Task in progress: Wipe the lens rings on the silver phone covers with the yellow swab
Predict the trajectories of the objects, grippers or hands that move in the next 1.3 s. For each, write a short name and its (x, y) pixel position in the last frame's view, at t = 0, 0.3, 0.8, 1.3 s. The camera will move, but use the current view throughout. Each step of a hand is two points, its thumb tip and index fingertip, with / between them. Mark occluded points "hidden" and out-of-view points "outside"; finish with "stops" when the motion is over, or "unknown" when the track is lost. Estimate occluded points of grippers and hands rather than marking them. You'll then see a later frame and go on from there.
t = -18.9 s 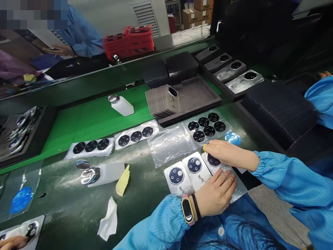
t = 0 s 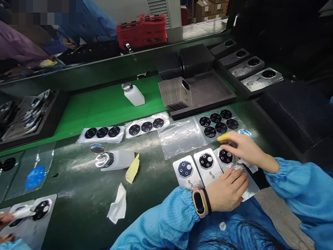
right hand: (220, 142)/(217, 141) (200, 155)/(197, 154) (200, 156)/(199, 155) (200, 153)/(199, 156)

